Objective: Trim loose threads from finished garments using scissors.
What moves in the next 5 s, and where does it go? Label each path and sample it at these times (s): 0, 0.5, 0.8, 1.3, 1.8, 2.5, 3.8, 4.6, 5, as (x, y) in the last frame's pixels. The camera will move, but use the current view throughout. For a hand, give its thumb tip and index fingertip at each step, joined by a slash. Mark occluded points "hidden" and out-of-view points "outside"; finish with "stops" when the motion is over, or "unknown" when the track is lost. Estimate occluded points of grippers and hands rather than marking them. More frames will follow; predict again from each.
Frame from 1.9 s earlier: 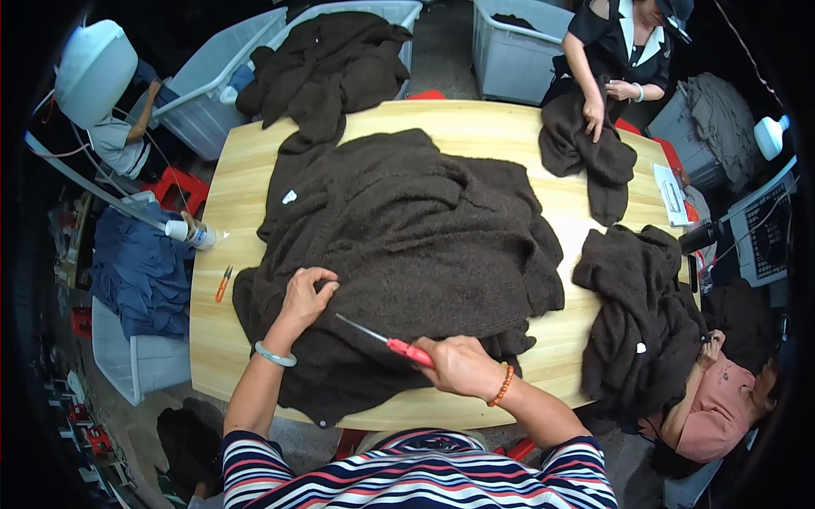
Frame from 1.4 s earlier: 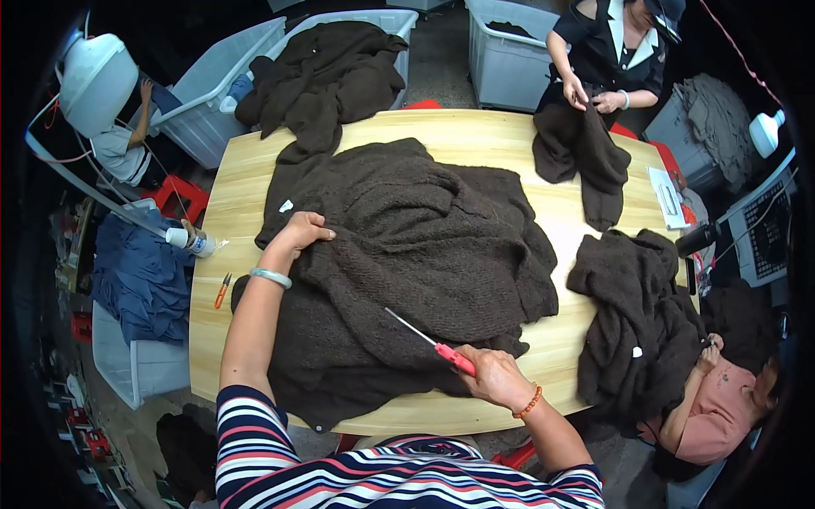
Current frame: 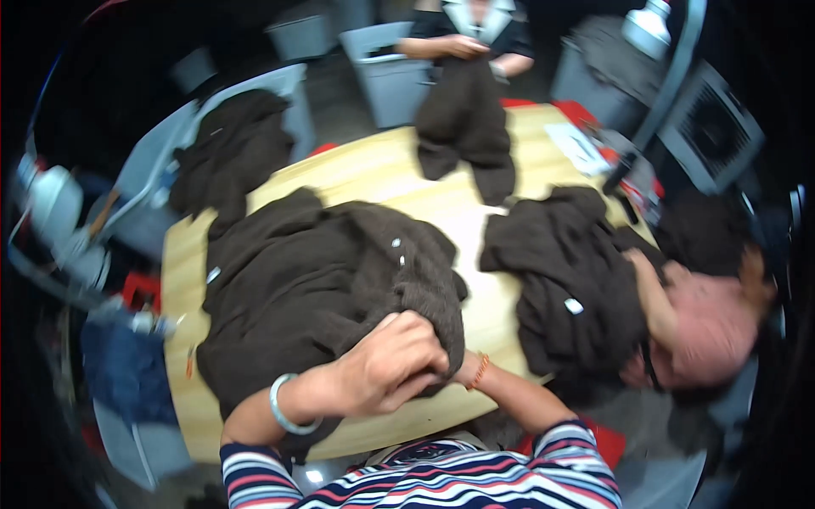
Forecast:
red-handled thread trimming tool: (450, 355) (525, 329) (560, 314) (401, 372) (392, 384) (492, 363) (392, 367) (382, 361) (330, 414)
dark brown knit cardigan: (407, 286) (617, 232) (556, 268) stops
dark brown knit cardigan: (465, 121) (465, 121) (465, 121) (465, 121) (465, 121) (353, 284) (314, 312) (311, 317) (312, 326)
left hand: (421, 371)/(432, 362) (588, 314)/(604, 291) (451, 363)/(454, 339) (247, 409)/(223, 402) (264, 415)/(254, 409) (409, 341)/(406, 303) (333, 337)/(330, 313) (329, 340)/(333, 323) (289, 398)/(297, 375)
right hand: (409, 365)/(400, 341) (622, 271)/(632, 256) (558, 335)/(561, 313) (416, 385)/(406, 371) (409, 395)/(391, 382) (489, 375)/(492, 364) (406, 388)/(401, 366) (399, 380)/(397, 363) (355, 416)/(354, 406)

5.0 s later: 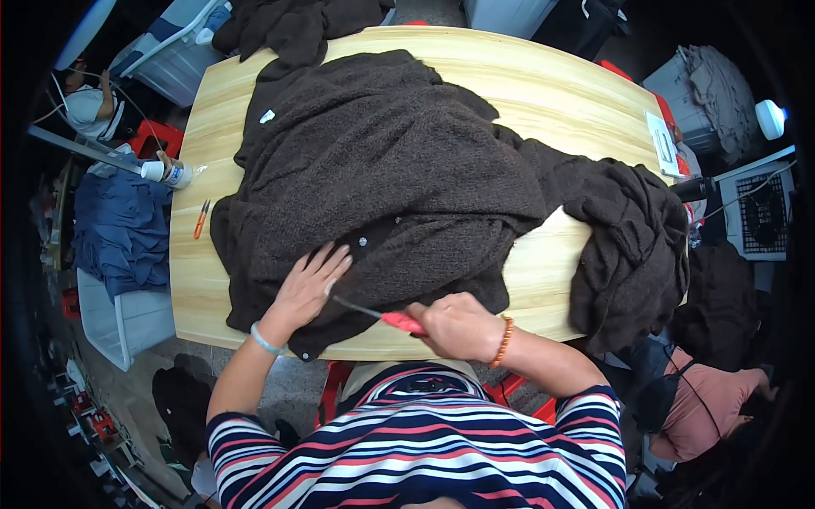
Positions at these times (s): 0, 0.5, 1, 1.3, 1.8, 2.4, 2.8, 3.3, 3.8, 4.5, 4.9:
red-handled thread trimming tool: (391, 318) (448, 280) (522, 128) (507, 218) (473, 166) (498, 204) (552, 289) (507, 274) (476, 275) (456, 267) (424, 263)
dark brown knit cardigan: (388, 204) (377, 204) (398, 199) (381, 203) (390, 204) (400, 209) (423, 215) (401, 219) stops
left hand: (331, 285)/(352, 259) (366, 248)/(371, 220) (332, 152)/(331, 126) (424, 310)/(436, 290) (422, 311)/(413, 269) (442, 318)/(453, 293) (432, 287)/(427, 280) (279, 250)/(270, 238) (410, 262)/(414, 235) stops
right hand: (424, 328)/(423, 314) (466, 300)/(458, 276) (523, 159)/(525, 138) (512, 237)/(510, 218) (495, 191)/(481, 167) (497, 231)/(507, 213) (550, 306)/(550, 292) (511, 289)/(512, 269) (487, 292)/(495, 280) (470, 286)/(479, 273) (443, 282)/(454, 272)

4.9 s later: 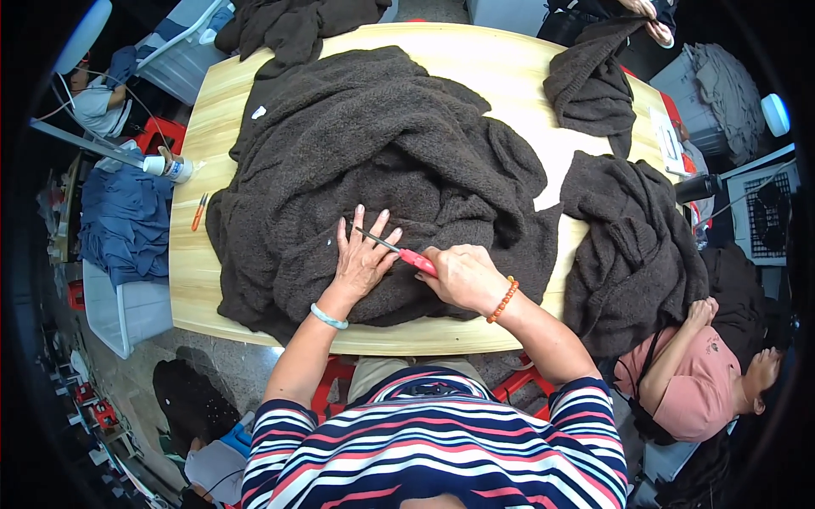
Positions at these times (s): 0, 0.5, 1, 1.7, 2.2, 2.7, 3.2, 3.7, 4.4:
red-handled thread trimming tool: (407, 256) (407, 254) (397, 254) (413, 272) (379, 289) (390, 284) (416, 317) (449, 311) (458, 318)
dark brown knit cardigan: (392, 206) (392, 206) (392, 206) (380, 210) (382, 214) (378, 219) (380, 221) (389, 218) (400, 219)
left hand: (392, 256)/(399, 232) (392, 259)/(400, 233) (395, 261)/(402, 237) (321, 258)/(316, 237) (322, 257)/(317, 254) (315, 259)/(324, 255) (347, 311)/(344, 306) (395, 277)/(387, 252) (402, 273)/(400, 267)
right hand: (426, 275)/(438, 266) (425, 273)/(435, 261) (414, 272)/(426, 261) (430, 288)/(433, 270) (402, 300)/(412, 290) (408, 299)/(414, 286) (435, 328)/(441, 317) (465, 329)/(462, 312) (479, 330)/(489, 319)

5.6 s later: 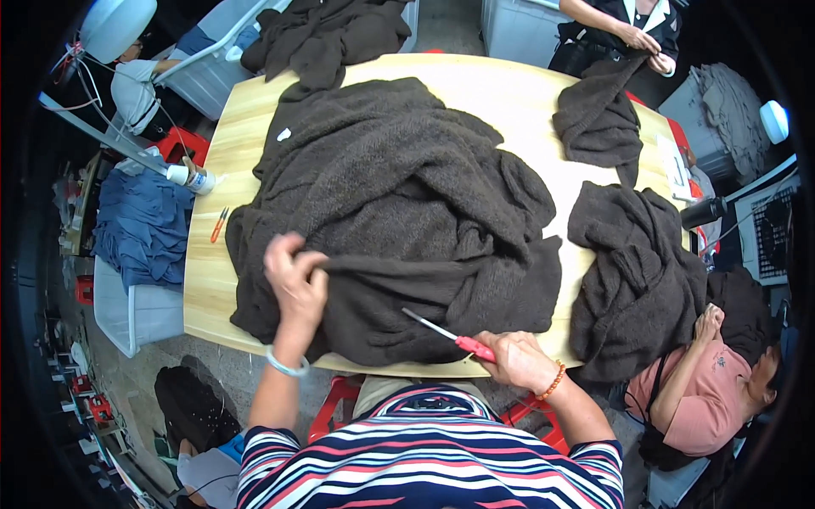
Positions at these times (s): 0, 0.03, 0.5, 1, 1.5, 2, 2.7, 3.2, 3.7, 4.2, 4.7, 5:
red-handled thread trimming tool: (463, 342) (460, 342) (613, 314) (703, 283) (531, 266) (406, 258) (477, 159) (370, 337) (373, 349) (369, 347) (567, 261) (504, 141)
dark brown knit cardigan: (414, 248) (410, 248) (485, 243) (653, 261) (633, 258) stops
dark brown knit cardigan: hidden hidden hidden (378, 222) (378, 222) (360, 232) (357, 222) (371, 230) (374, 228) (406, 241) (407, 253) (384, 210)
left hand: (325, 271)/(322, 262) (308, 257)/(306, 247) (503, 346)/(535, 345) (610, 359)/(624, 344) (279, 259)/(251, 244) (267, 298)/(271, 281) (261, 211)/(230, 197) (276, 271)/(286, 253) (309, 320)/(276, 288) (383, 328)/(381, 297) (282, 296)/(289, 278) (275, 205)/(276, 189)
right hand: (477, 357)/(478, 343) (473, 357)/(474, 343) (457, 308)/(455, 279) (688, 276)/(691, 271) (523, 288)/(525, 268) (419, 278)/(415, 258) (469, 193)/(472, 173) (390, 348)/(378, 331) (387, 358)/(374, 348) (386, 358)/(372, 341) (569, 275)/(566, 268) (525, 166)/(515, 152)

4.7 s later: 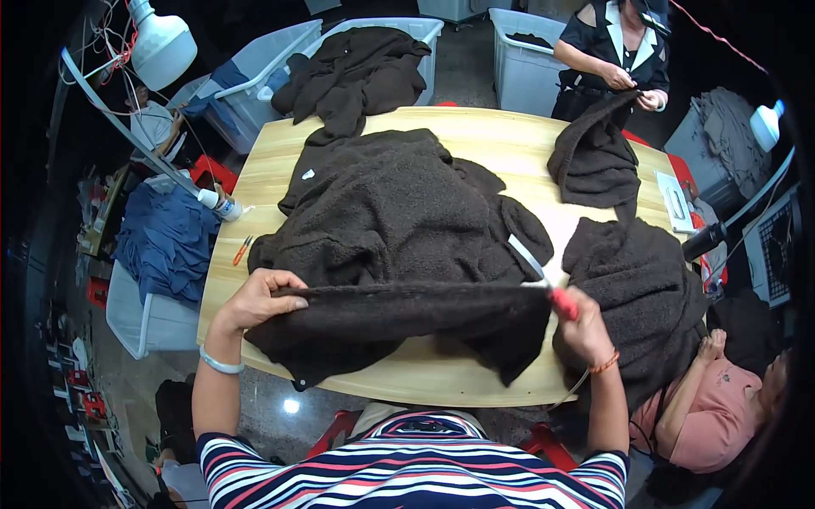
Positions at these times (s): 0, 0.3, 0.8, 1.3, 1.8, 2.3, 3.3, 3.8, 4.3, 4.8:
red-handled thread trimming tool: (556, 295) (502, 189) (450, 255) (363, 259) (426, 261) (400, 266) (368, 256) (365, 273) (413, 213) (376, 160)
dark brown knit cardigan: (407, 280) (392, 246) (369, 219) (369, 219) (369, 219) (360, 235) (357, 247) (359, 251) (363, 266) (361, 253)
left hand: (298, 308)/(305, 294) (299, 235)/(301, 223) (392, 269)/(395, 240) (394, 272)/(398, 244) (354, 231)/(351, 213) (364, 240)/(362, 228) (324, 238)/(323, 241) (318, 242)/(323, 248) (272, 261)/(268, 274) (264, 243)/(250, 221)
right hand: (559, 308)/(555, 301) (521, 211)/(513, 199) (471, 264)/(458, 250) (389, 263)/(392, 257) (431, 275)/(438, 266) (407, 280)/(416, 270) (378, 270)/(388, 261) (378, 287)/(380, 273) (414, 232)/(416, 221) (384, 178)/(386, 163)

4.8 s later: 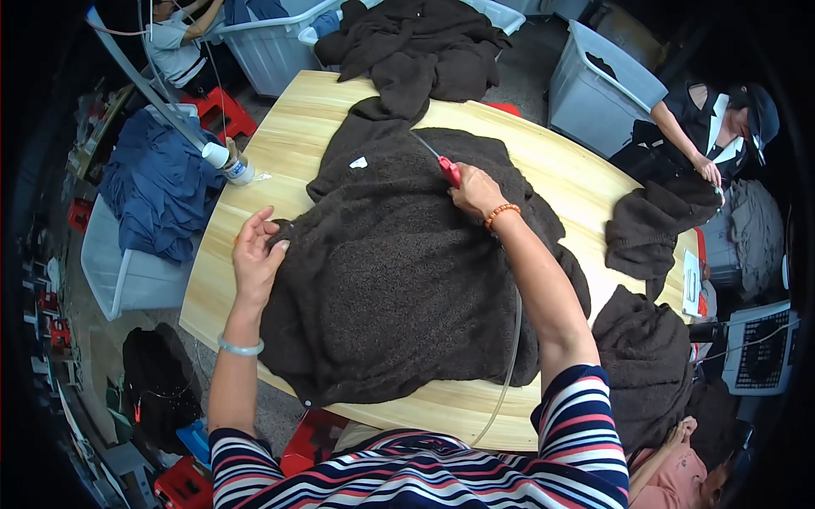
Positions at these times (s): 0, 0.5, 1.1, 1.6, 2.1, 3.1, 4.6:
red-handled thread trimming tool: (446, 164) (597, 265) (534, 353) (397, 353) (479, 353) (509, 355) (456, 365)
dark brown knit cardigan: (407, 280) (429, 291) (414, 303) stops
left hand: (286, 244)/(271, 209) (314, 338)/(329, 329) (449, 337)/(453, 312) (447, 338)/(450, 313) (446, 333)/(451, 309) (434, 301)/(430, 296) (390, 311)/(391, 307)
right hand: (451, 191)/(456, 172) (587, 277)/(589, 256) (542, 370)/(545, 355) (428, 358)/(435, 344) (496, 370)/(500, 354) (522, 370)/(527, 358) (479, 374)/(483, 367)

